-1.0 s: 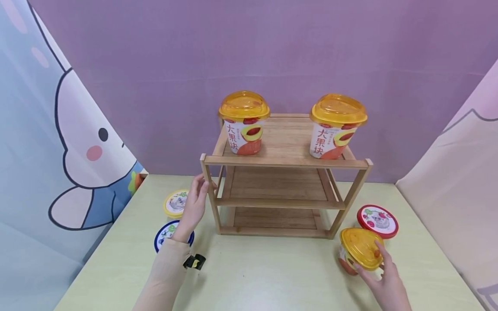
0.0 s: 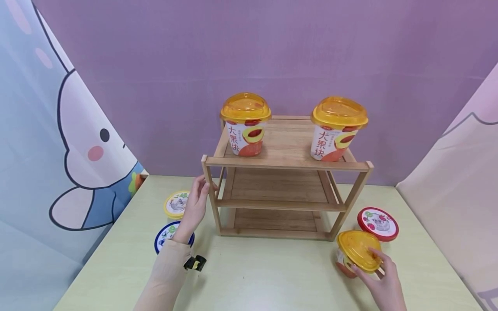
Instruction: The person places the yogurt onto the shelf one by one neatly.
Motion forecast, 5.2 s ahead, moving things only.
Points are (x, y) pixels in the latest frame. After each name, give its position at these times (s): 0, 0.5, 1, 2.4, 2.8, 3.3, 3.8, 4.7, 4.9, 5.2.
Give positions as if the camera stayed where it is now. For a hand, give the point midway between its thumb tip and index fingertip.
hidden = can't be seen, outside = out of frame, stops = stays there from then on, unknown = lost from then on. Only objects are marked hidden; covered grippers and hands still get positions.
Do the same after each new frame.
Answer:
peach yogurt cup with orange lid: (358, 254) (347, 251) (330, 243) (274, 195) (265, 192) (260, 190) (253, 185) (247, 182) stops
right hand: (362, 257) (353, 256) (338, 248) (282, 194) (274, 188) (267, 183) (261, 174) (254, 171) stops

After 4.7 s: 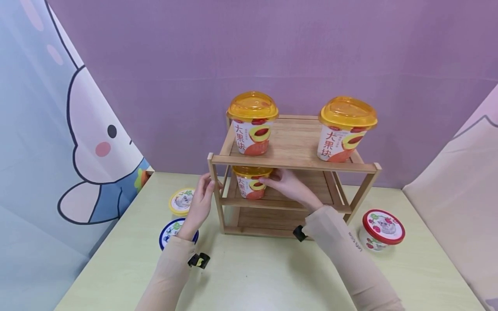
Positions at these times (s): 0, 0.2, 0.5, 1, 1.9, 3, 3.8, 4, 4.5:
right hand: (259, 170) (259, 170) (259, 170) (258, 169) (276, 183) (345, 218) (381, 229) stops

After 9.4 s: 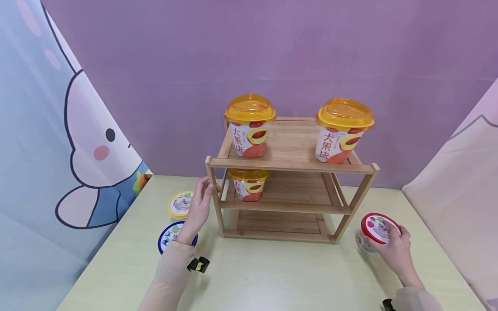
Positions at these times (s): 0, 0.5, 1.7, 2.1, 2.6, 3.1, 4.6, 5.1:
yogurt cup with red lid: (378, 233) (378, 235) (385, 231) (382, 232) (365, 228) (346, 213) (321, 191) (318, 188)
right hand: (376, 231) (375, 233) (385, 229) (383, 230) (365, 227) (345, 214) (320, 179) (319, 173)

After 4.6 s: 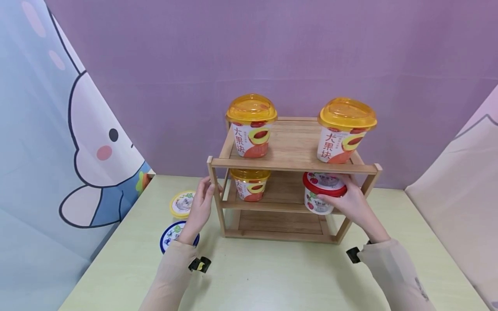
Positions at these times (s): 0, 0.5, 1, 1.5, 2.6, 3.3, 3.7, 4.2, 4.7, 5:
right hand: (322, 179) (321, 173) (322, 172) (321, 173) (331, 188) (365, 197) (378, 195) (373, 189) (373, 189) (368, 187)

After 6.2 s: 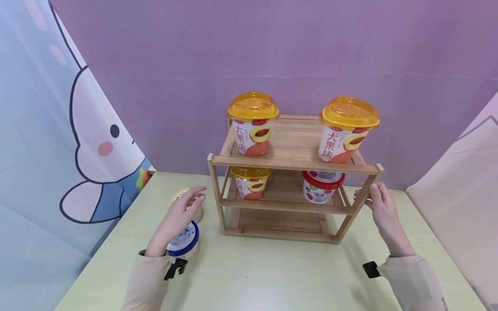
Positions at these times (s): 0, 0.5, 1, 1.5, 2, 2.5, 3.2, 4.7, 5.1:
yogurt cup with blue lid: (181, 239) (181, 239) (181, 239) (182, 238) (183, 239) (187, 238) (190, 237) stops
left hand: (203, 192) (189, 213) (184, 229) (184, 237) (185, 240) (190, 238) (194, 235) (189, 236) (191, 237)

